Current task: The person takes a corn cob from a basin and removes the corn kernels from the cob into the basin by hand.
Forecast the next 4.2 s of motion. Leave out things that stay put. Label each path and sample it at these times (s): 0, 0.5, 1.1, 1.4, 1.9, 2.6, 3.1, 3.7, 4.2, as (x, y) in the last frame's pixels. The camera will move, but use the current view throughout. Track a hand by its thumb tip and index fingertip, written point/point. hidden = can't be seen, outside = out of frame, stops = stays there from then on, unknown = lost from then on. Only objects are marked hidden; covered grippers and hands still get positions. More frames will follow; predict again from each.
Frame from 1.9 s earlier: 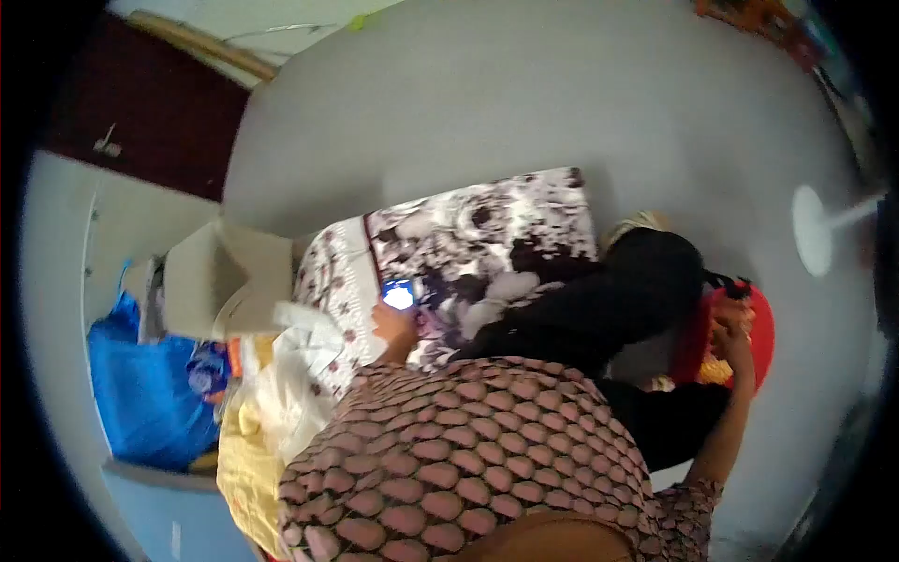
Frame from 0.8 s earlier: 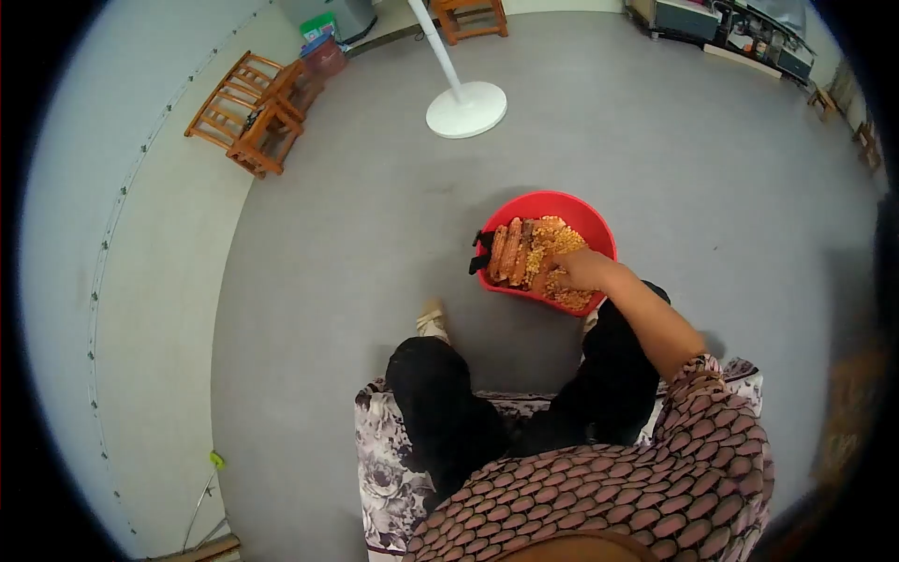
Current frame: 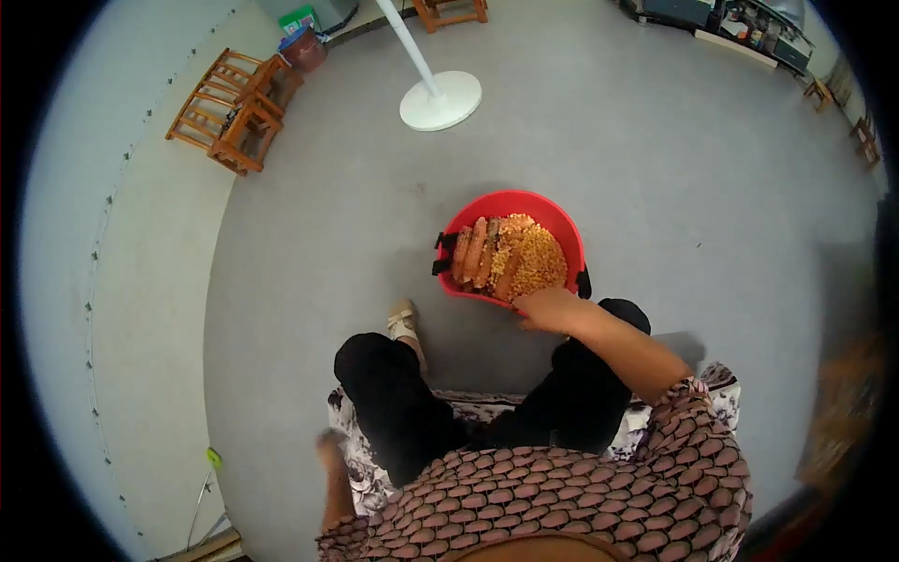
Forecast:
bare reddish corn cob: (475, 249) (475, 249) (484, 244) (518, 256) (561, 265) stops
bare reddish corn cob: (461, 253) (461, 253) (468, 246) (493, 246) (498, 254) (519, 250) (537, 247) (537, 261) (537, 261)
left hand: (338, 435)/(338, 436) (459, 260)/(458, 254) (486, 248)/(458, 245) (517, 255)/(490, 246) (514, 263)/(502, 254) (520, 269)/(495, 262) (528, 274)/(517, 262) (503, 262)/(492, 255) (478, 264)/(471, 256)
right hand: (526, 325)/(522, 308) (574, 337)/(572, 318) (582, 331)/(581, 313) (579, 328)/(580, 313) (580, 329)/(584, 313) (573, 325)/(571, 308) (566, 324)/(564, 309) (570, 323)/(569, 307) (570, 319)/(568, 302)

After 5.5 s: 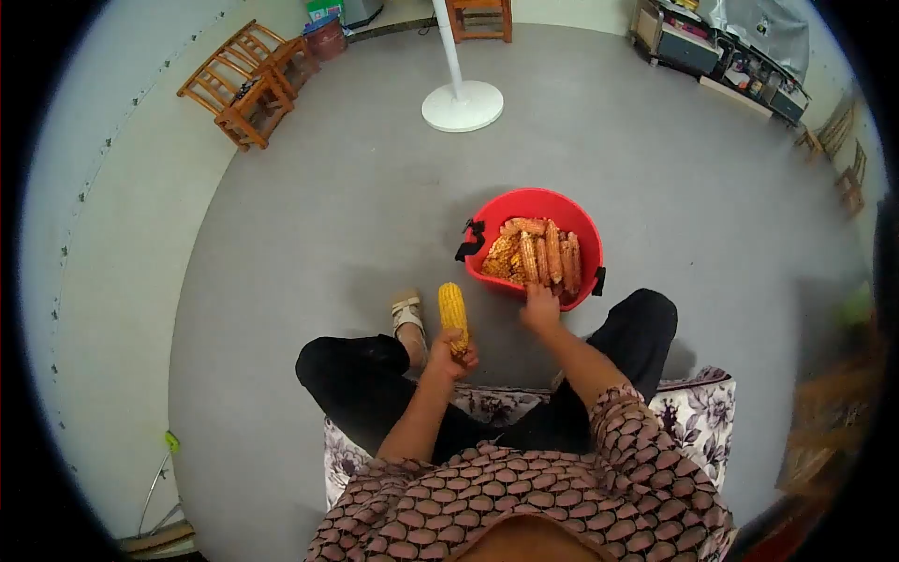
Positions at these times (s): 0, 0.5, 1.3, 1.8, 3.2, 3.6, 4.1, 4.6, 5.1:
red plastic basin: (534, 249) (528, 273) (521, 318) stops
yellow corn cob with kernels: (454, 319) (475, 323) (502, 339) (505, 307) (498, 303) (494, 307) stops
left hand: (456, 331)/(467, 334) (483, 355)/(491, 334) (504, 372)/(515, 336) (506, 303)/(519, 295) (509, 311)/(531, 292) (502, 314)/(521, 296) (501, 311)/(508, 287) stops
right hand: (525, 307)/(532, 284) (542, 324)/(532, 312) (530, 326)/(520, 288) (521, 272)/(515, 269) (534, 273)/(532, 278) (532, 284)/(530, 282) stops

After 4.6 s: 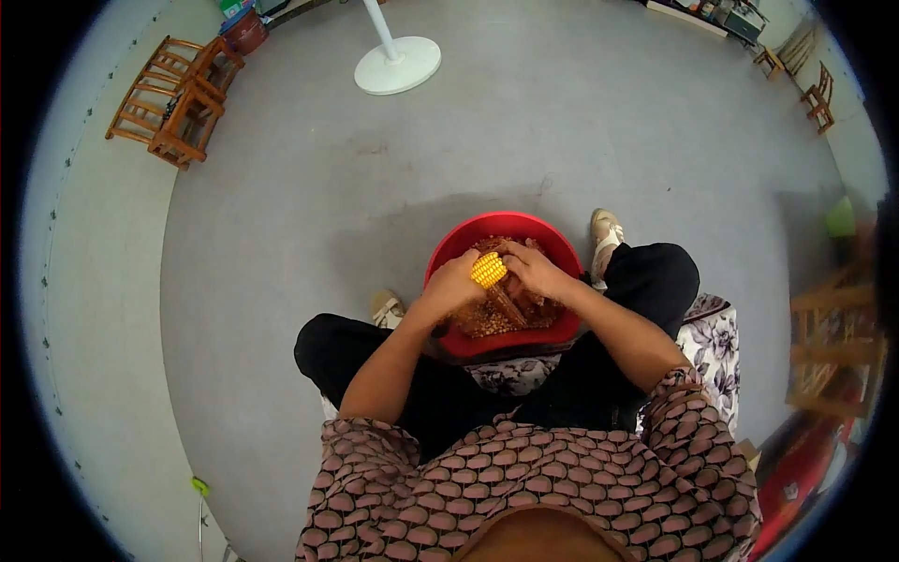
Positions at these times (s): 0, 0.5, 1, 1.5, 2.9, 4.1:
left hand: (480, 292)/(477, 265) (483, 290)/(479, 260) (484, 292)/(483, 268) (491, 304)/(500, 272) (491, 295)/(485, 261) (491, 291)/(480, 260)

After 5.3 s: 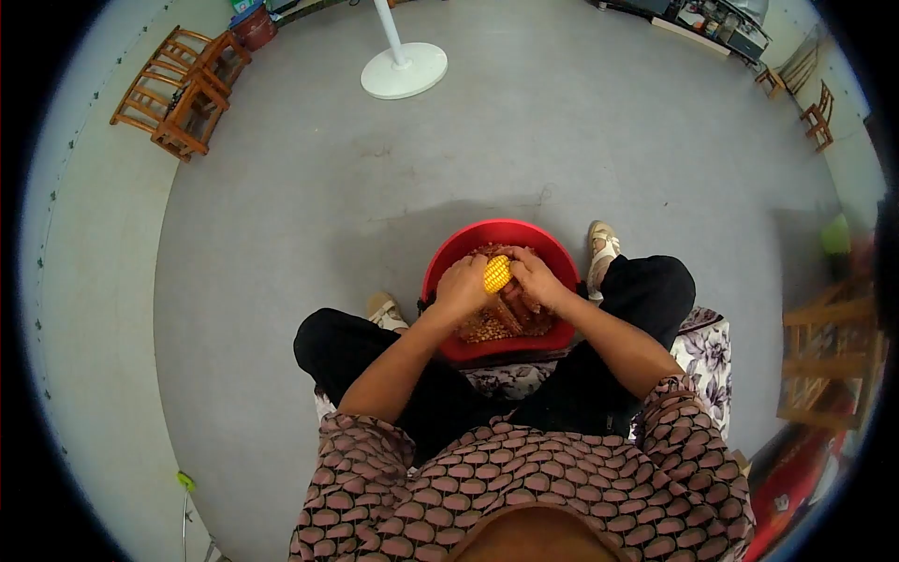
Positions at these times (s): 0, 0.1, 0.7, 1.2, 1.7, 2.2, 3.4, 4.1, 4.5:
right hand: (512, 265)/(499, 257) (515, 267)/(500, 257) (510, 259)/(499, 251) (520, 262)/(509, 254) (520, 261)/(517, 260) (510, 266)/(501, 254) stops

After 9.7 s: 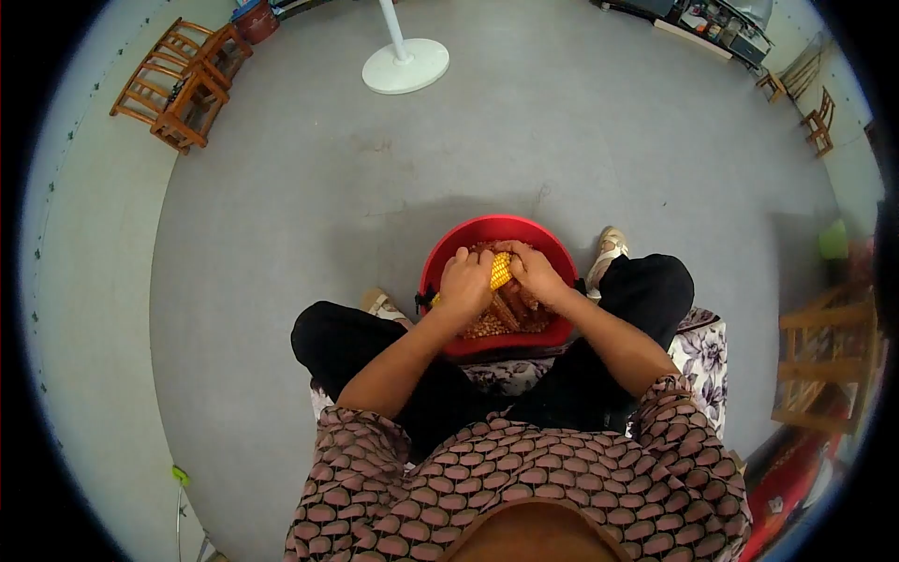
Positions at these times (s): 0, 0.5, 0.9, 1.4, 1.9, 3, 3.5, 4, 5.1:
left hand: (482, 279)/(484, 264) (481, 275)/(482, 262) (487, 275)/(480, 261) (483, 275)/(480, 264) (487, 275)/(479, 262) (504, 302)/(486, 271) (502, 294)/(484, 266) (500, 297)/(487, 266) (497, 286)/(485, 265)

